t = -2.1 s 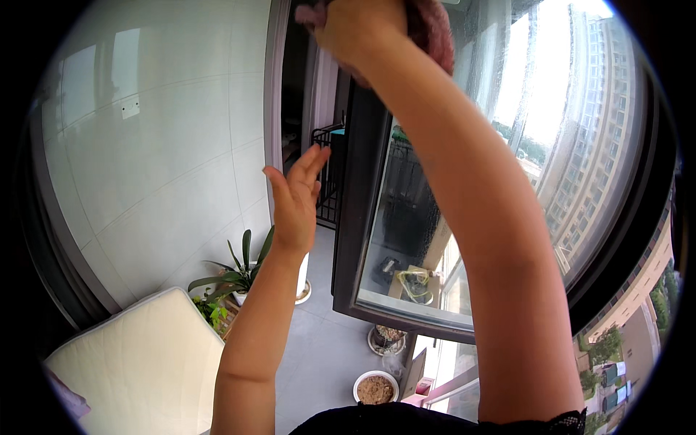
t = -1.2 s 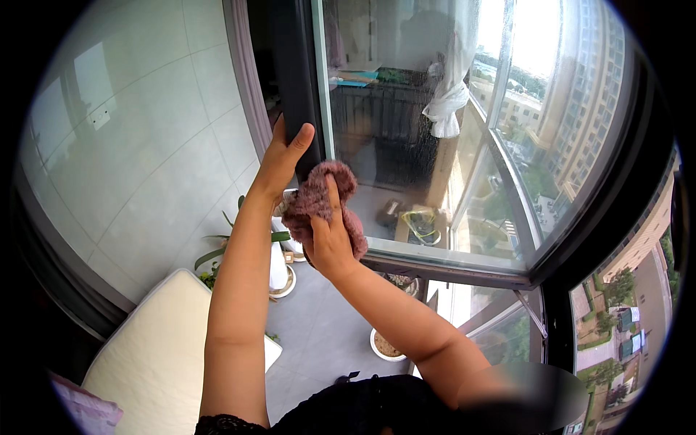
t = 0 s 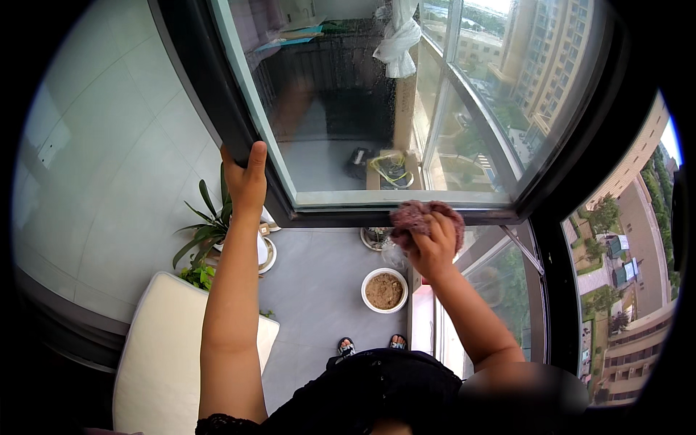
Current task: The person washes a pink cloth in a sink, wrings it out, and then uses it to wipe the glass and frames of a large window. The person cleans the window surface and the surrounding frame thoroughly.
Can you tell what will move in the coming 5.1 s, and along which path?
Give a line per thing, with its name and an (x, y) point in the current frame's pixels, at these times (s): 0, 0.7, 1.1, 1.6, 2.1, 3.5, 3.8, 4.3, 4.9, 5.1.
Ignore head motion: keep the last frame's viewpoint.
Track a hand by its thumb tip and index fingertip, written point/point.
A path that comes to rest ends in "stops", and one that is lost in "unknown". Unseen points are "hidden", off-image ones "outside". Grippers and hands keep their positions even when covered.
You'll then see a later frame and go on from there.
pink cloth: (424, 221) (303, 237) (423, 259) (428, 282) (577, 180) (582, 143) hidden hidden (503, 83) hidden
black-framed glass window sash: (397, 49) (402, 49) (430, 70) (430, 70) (425, 65) outside outside outside outside outside
left hand: (259, 143)/(240, 132) (266, 142)/(243, 131) (355, 262)/(328, 215) (395, 251)/(422, 261) (301, 205)/(292, 182) (427, 246)/(442, 224) (423, 241)/(435, 225) (419, 245)/(429, 232) (453, 203)/(470, 188) outside
right hand: (411, 241)/(408, 224) (310, 253)/(308, 246) (430, 254)/(421, 226) (431, 299)/(432, 266) (564, 179)/(611, 180) (560, 145)/(573, 117) unknown

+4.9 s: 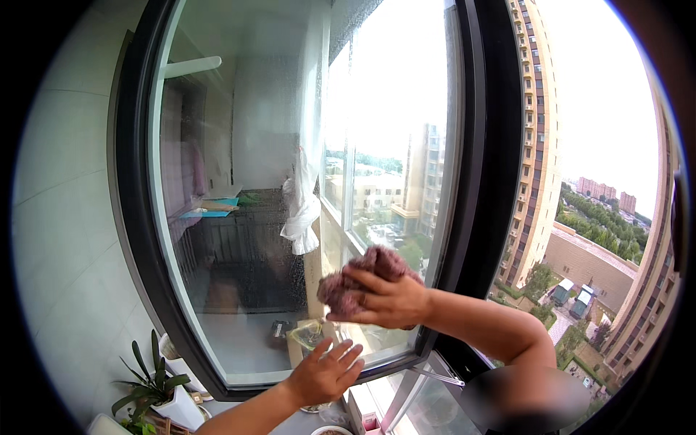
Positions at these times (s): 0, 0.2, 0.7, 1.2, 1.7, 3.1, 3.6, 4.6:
pink cloth: (364, 281) (402, 93) outside (440, 206) (415, 340) (363, 402) (403, 376) (390, 324)
black-framed glass window sash: (304, 174) (296, 165) (296, 147) (304, 224) (304, 218) (300, 238) (300, 242) (295, 246)
left hand: (347, 373)/(357, 359) (328, 229)/(338, 186) (233, 27)/outside (380, 288)/(395, 254) (345, 394)/(359, 378) (347, 411)/(351, 394) (341, 408)/(340, 397) (345, 408)/(339, 399)
right hand: (359, 311)/(331, 305) (377, 99)/(375, 65) outside (422, 196)/(441, 169) (412, 329)/(417, 318) (374, 377)/(377, 369) (419, 351)/(421, 347) (392, 328)/(421, 303)

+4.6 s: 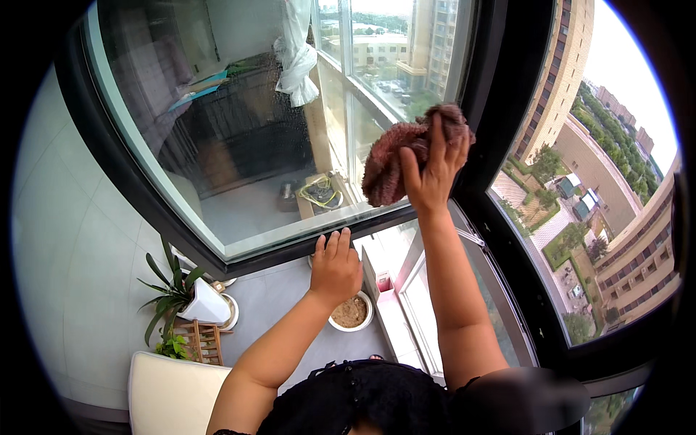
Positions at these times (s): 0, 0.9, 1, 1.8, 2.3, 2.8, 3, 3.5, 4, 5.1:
pink cloth: (408, 152) hidden outside hidden hidden hidden (250, 85) (335, 94) (354, 238) (423, 217)
black-framed glass window sash: (283, 71) outside outside outside outside outside (254, 28) (260, 73) (281, 75) (301, 81)
left hand: (359, 264)/(352, 253) (291, 81)/(284, 44) (244, 84)/(237, 49) unknown

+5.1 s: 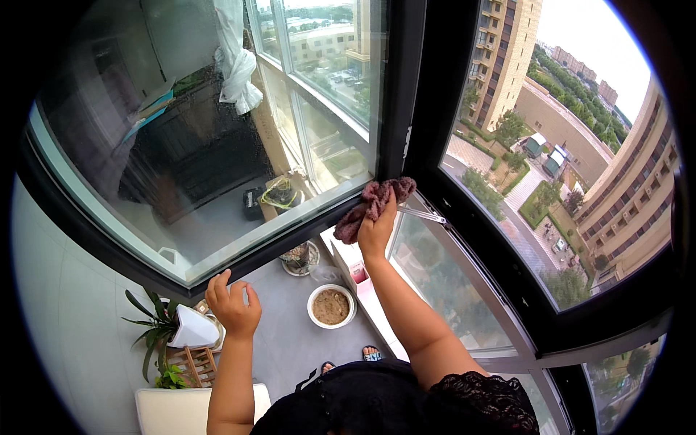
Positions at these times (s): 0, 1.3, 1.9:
pink cloth: (373, 204) (295, 245) (215, 306)
black-framed glass window sash: (223, 92) (199, 109) (201, 105)
left hand: (244, 288)/(241, 286) (228, 303)/(220, 300) (161, 301)/(171, 284)
right hand: (373, 207)/(390, 186) (286, 266)/(276, 251) (231, 324)/(224, 319)

